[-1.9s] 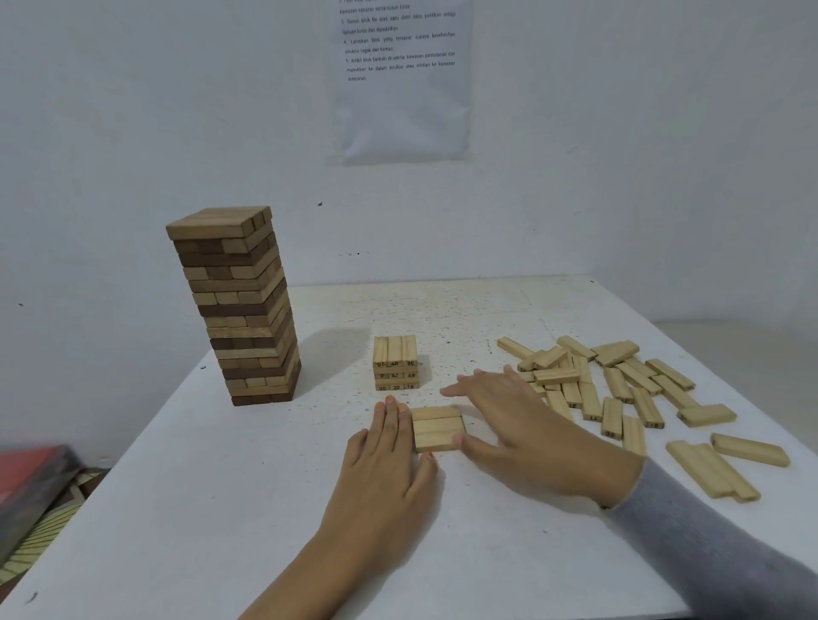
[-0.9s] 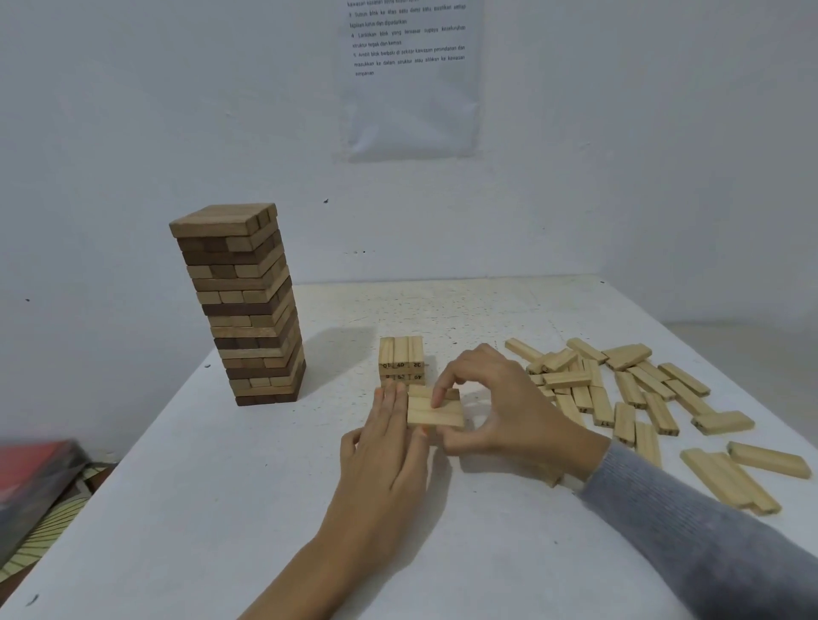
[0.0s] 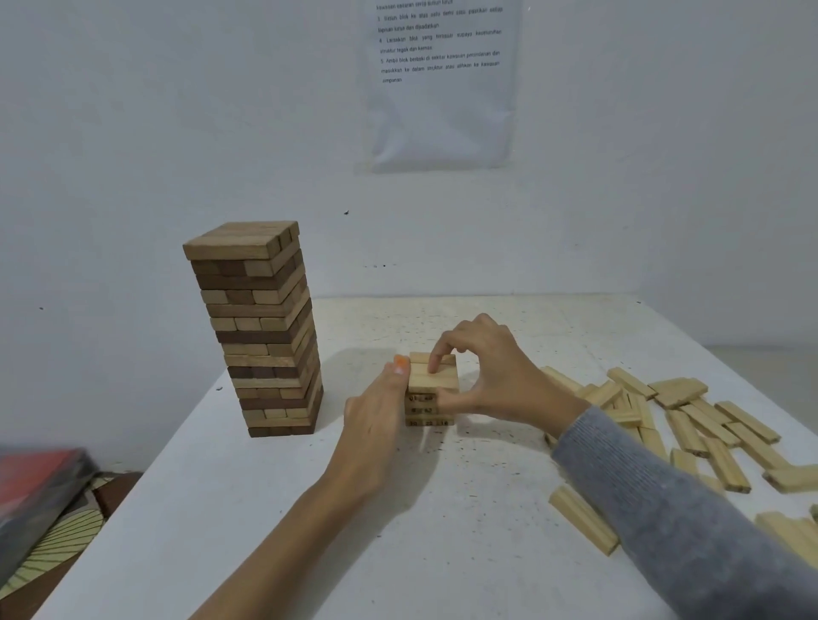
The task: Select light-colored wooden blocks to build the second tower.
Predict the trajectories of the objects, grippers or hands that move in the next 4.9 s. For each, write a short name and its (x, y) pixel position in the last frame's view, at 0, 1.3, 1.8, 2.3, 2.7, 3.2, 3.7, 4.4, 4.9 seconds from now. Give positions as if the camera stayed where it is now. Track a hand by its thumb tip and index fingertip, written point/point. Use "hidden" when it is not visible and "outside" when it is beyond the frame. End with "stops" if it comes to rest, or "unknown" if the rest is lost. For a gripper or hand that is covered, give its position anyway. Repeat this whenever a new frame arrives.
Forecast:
light wooden block: (584, 519) (584, 519) (584, 519) (584, 519) (584, 519) (611, 538) (636, 555) (652, 445) (645, 427)
light wooden block: hidden (740, 581) (740, 581) (740, 581) (740, 581) (740, 581) (732, 577) (748, 434) (705, 416)
left hand: (406, 358)/(441, 375) (407, 381)/(400, 351) (402, 389)/(401, 352) (393, 369)/(389, 344) (455, 399)/(469, 378) (635, 530)/(640, 501) (660, 561)/(648, 537) (648, 427)/(678, 431) (645, 417)/(666, 413)
right hand: (431, 395)/(430, 371) (442, 390)/(459, 345) (443, 388)/(455, 349) (472, 343)/(469, 322) (564, 356)/(532, 352) (689, 477)/(669, 469) (701, 567)/(707, 535) (703, 432)/(697, 421) (667, 427)/(668, 404)

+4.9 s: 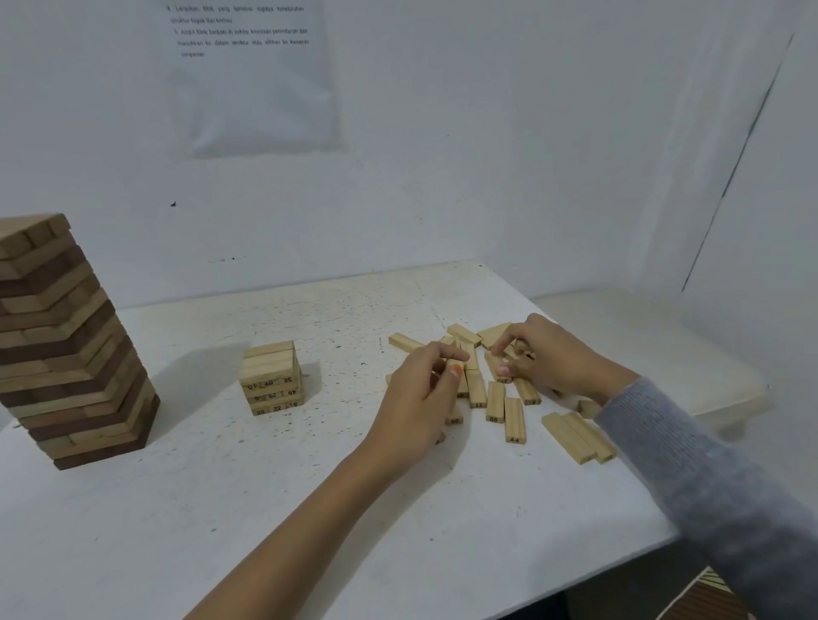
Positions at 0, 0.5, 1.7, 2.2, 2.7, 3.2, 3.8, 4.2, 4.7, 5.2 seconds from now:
light wooden block: (447, 368) (430, 367) (294, 455) (301, 454) (303, 457) (302, 458) (300, 458) (295, 454) (258, 368) (240, 351)
light wooden block: (516, 352) (513, 349) (322, 445) (322, 445) (322, 453) (320, 455) (319, 454) (315, 450) (280, 365) (259, 348)
light wooden block: (497, 366) (499, 364) (371, 409) (349, 442) (343, 446) (340, 449) (338, 448) (335, 444) (301, 362) (278, 345)
left hand: (452, 360)/(469, 354) (438, 360)/(457, 355) (289, 437)/(309, 410) (311, 476)/(305, 405) (311, 479)/(304, 400) (318, 482)/(307, 403) (321, 485)/(299, 394) (319, 482)/(292, 389) (276, 395)/(260, 312) (252, 366)/(241, 304)
right hand: (489, 367)/(489, 347) (489, 372)/(484, 347) (341, 392)/(311, 400) (329, 418)/(330, 412) (338, 475)/(307, 397) (331, 478)/(307, 401) (328, 484)/(312, 373) (327, 482)/(311, 382) (292, 389)/(280, 350) (267, 366)/(262, 340)

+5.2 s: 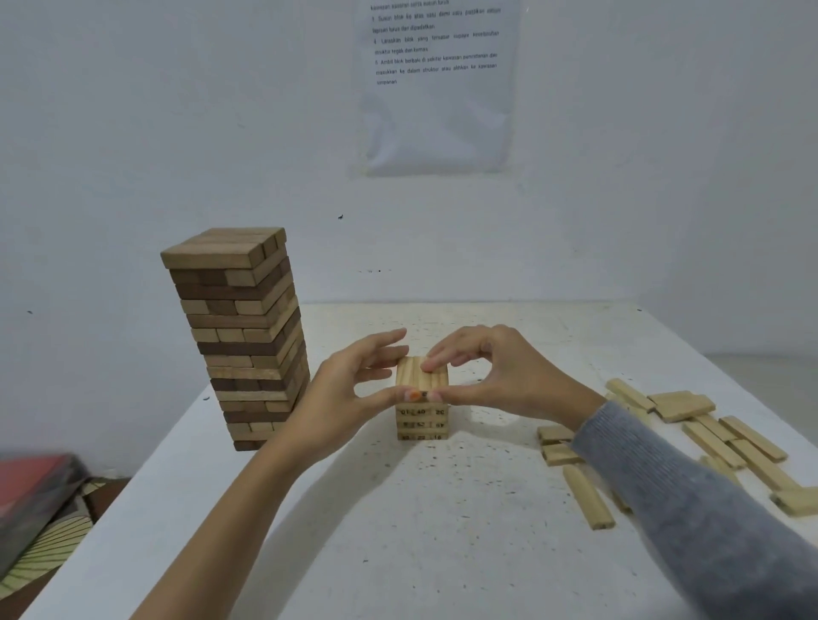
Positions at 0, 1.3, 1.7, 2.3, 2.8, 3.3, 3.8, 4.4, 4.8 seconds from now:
light wooden block: (588, 496) (588, 496) (588, 496) (588, 496) (588, 496) (588, 496) (588, 496) (590, 489) (608, 464)
light wooden block: (691, 507) (691, 507) (691, 507) (691, 507) (691, 507) (691, 507) (691, 507) (695, 500) (736, 496)
left hand: (417, 394)/(408, 327) (408, 367)/(403, 323) (375, 342)/(399, 329) (405, 357)/(436, 376) (415, 361)/(450, 379) (402, 355)/(410, 312) (606, 475)/(626, 450) (634, 511)/(624, 463) (627, 476)/(632, 423)
right hand: (426, 395)/(421, 366) (430, 390)/(427, 336) (447, 365)/(440, 365) (442, 364)/(437, 360) (443, 362)/(438, 361) (502, 342)/(479, 326) (655, 465)/(641, 434) (657, 503)/(670, 451) (679, 498)/(687, 446)

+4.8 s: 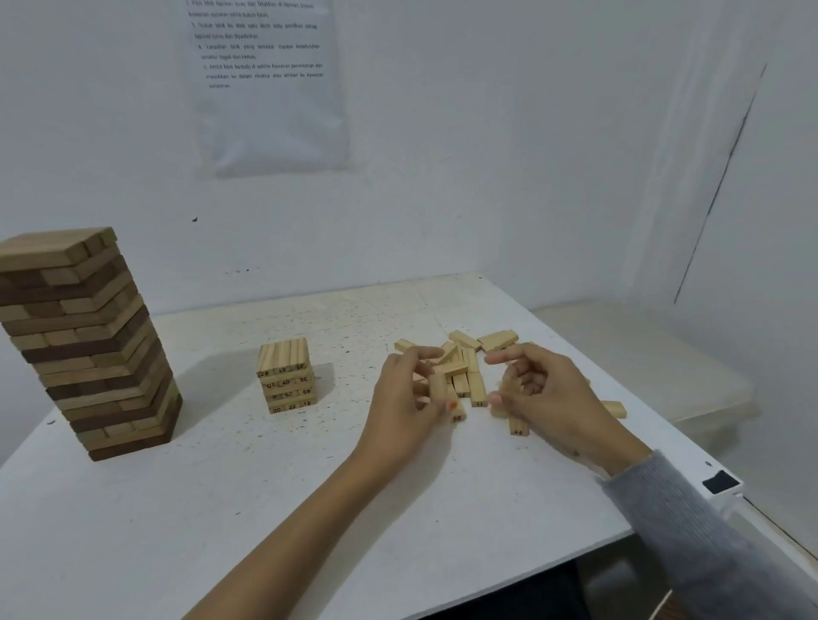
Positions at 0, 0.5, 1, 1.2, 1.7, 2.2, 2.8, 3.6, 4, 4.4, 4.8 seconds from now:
light wooden block: (437, 390) (475, 353) (448, 348) (407, 343) (298, 418) (299, 453) (330, 450) (349, 444) stops
light wooden block: (511, 387) (496, 356) (481, 328) (476, 317) (349, 395) (338, 434) (342, 433) stops
light wooden block: (500, 341) (500, 341) (488, 334) (450, 326) (369, 368) (375, 404) (358, 424) (335, 418) stops
left hand: (447, 394)/(446, 353) (478, 335)/(482, 317) (450, 333)/(455, 319) (405, 330)/(414, 315) (300, 407)/(313, 397) (285, 425)/(308, 419) (318, 442)/(322, 418) (332, 462)/(317, 396) (333, 464)/(323, 451) (332, 454)/(311, 399) (322, 469)/(315, 440)
right hand: (484, 401)/(484, 362) (516, 326)/(503, 315) (476, 331)/(489, 324) (442, 323)/(445, 317) (343, 384)/(332, 358) (361, 380)/(331, 384) (350, 410)/(339, 392) (372, 448)/(367, 383) unknown

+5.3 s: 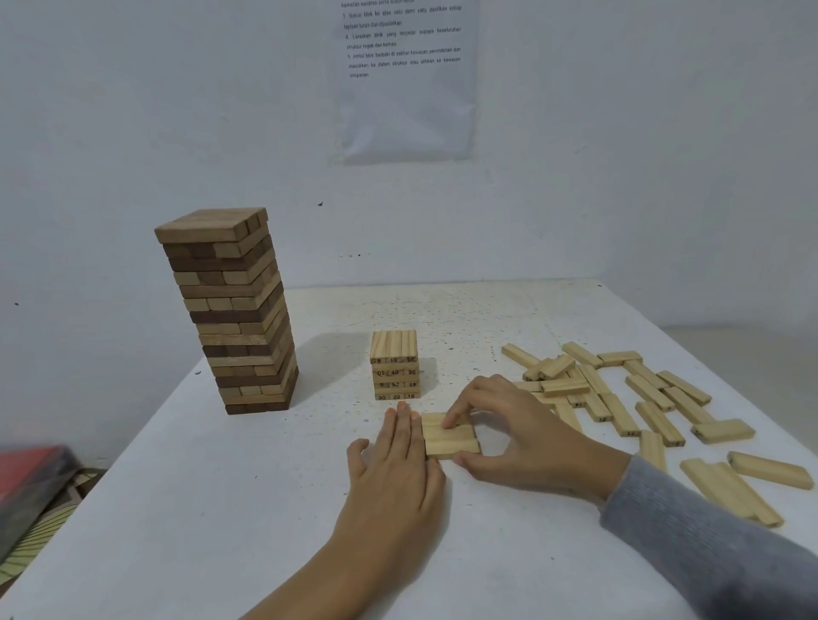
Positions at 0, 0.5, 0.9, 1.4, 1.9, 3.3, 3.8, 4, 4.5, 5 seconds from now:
light wooden block: (451, 447) (453, 449) (451, 449) (451, 449) (451, 448) (425, 374) (392, 335) (391, 342) stops
light wooden block: (449, 433) (450, 434) (449, 434) (449, 434) (449, 433) (425, 357) (393, 324) (392, 332) stops
light wooden block: (445, 419) (448, 420) (446, 420) (446, 419) (447, 419) (426, 340) (393, 314) (392, 323) stops
left hand: (428, 484)/(417, 464) (434, 451)/(419, 394) (426, 482)/(418, 462) (423, 472)/(412, 452) (424, 472)/(416, 452) (406, 374)/(408, 321) (359, 323)/(378, 297) (360, 329)/(387, 317) (365, 333)/(385, 316) (348, 309)/(355, 306)
right hand: (449, 457)/(442, 429) (446, 455)/(441, 399) (476, 445)/(475, 402) (481, 438)/(494, 437) (457, 449)/(467, 387) (423, 383)/(423, 350) (390, 347)/(388, 325) (388, 354)/(385, 333) (391, 355)/(389, 337) (426, 330)/(426, 315)

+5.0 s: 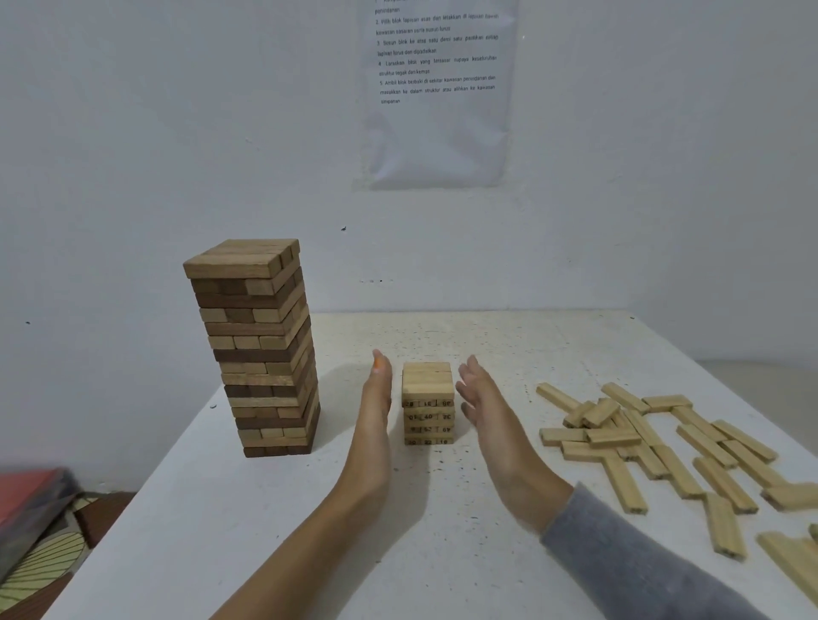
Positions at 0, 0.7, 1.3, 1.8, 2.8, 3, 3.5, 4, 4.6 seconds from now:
light wooden block: (613, 436) (613, 436) (613, 436) (613, 436) (625, 433) (634, 424) (646, 408) (610, 428) (455, 496)
light wooden block: (725, 484) (725, 484) (725, 484) (725, 484) (716, 468) (715, 460) (697, 436) (686, 413) (502, 501)
light wooden block: (707, 446) (707, 446) (707, 446) (707, 446) (707, 446) (707, 446) (707, 426) (712, 414) (528, 462)
left hand: (385, 351)/(386, 342) (408, 360)/(441, 370) (416, 366)/(449, 358) (389, 353)/(400, 326) (641, 432)/(641, 420) (640, 427)/(651, 405) (661, 404)/(679, 399) (632, 417)/(634, 393) (458, 496)/(479, 470)
right hand: (464, 372)/(460, 353) (453, 371)/(440, 361) (454, 367)/(434, 362) (479, 353)/(465, 342) (700, 470)/(705, 460) (703, 453)/(703, 434) (680, 428)/(678, 413) (668, 407)/(670, 392) (494, 490)/(482, 466)

